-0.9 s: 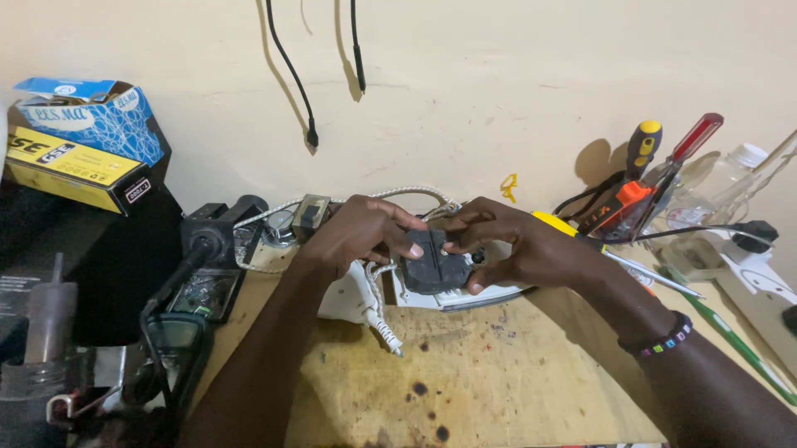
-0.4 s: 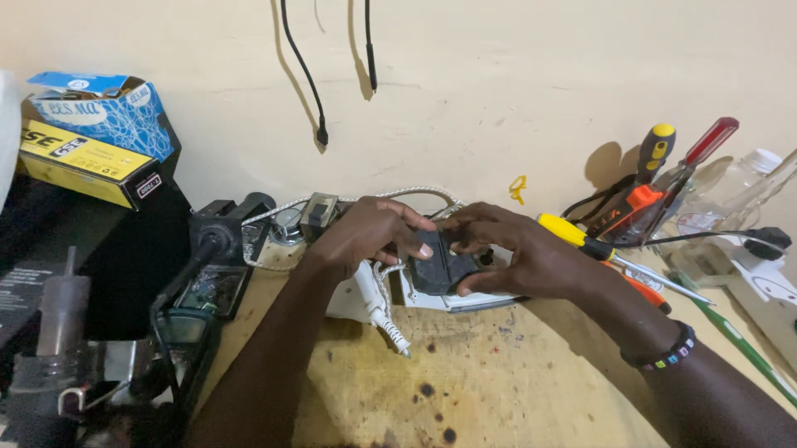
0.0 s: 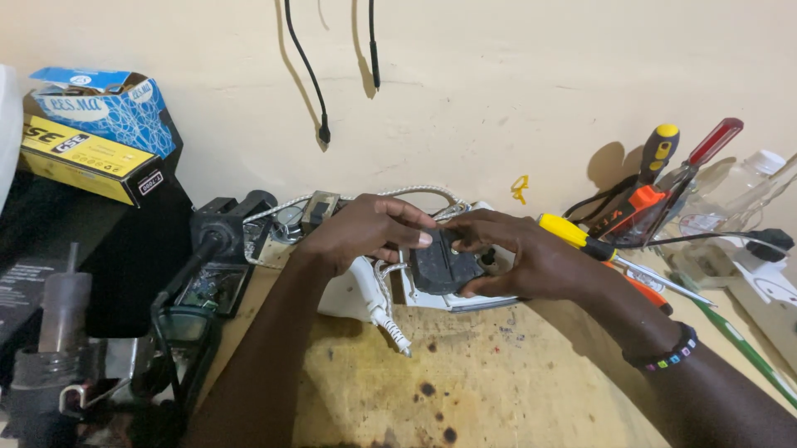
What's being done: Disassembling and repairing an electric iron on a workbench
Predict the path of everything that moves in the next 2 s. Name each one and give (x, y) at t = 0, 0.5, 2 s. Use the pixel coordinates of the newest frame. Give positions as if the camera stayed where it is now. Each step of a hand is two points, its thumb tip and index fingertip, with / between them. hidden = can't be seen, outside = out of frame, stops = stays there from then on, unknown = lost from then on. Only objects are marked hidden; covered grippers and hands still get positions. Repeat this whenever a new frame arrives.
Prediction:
dark grey plastic iron cover: (442, 264) (440, 264) (473, 243)
left hand: (432, 244)/(431, 225) (430, 238)/(432, 227) (429, 199)/(430, 212)
right hand: (466, 298)/(461, 256) (464, 298)/(458, 249) (508, 239)/(485, 214)

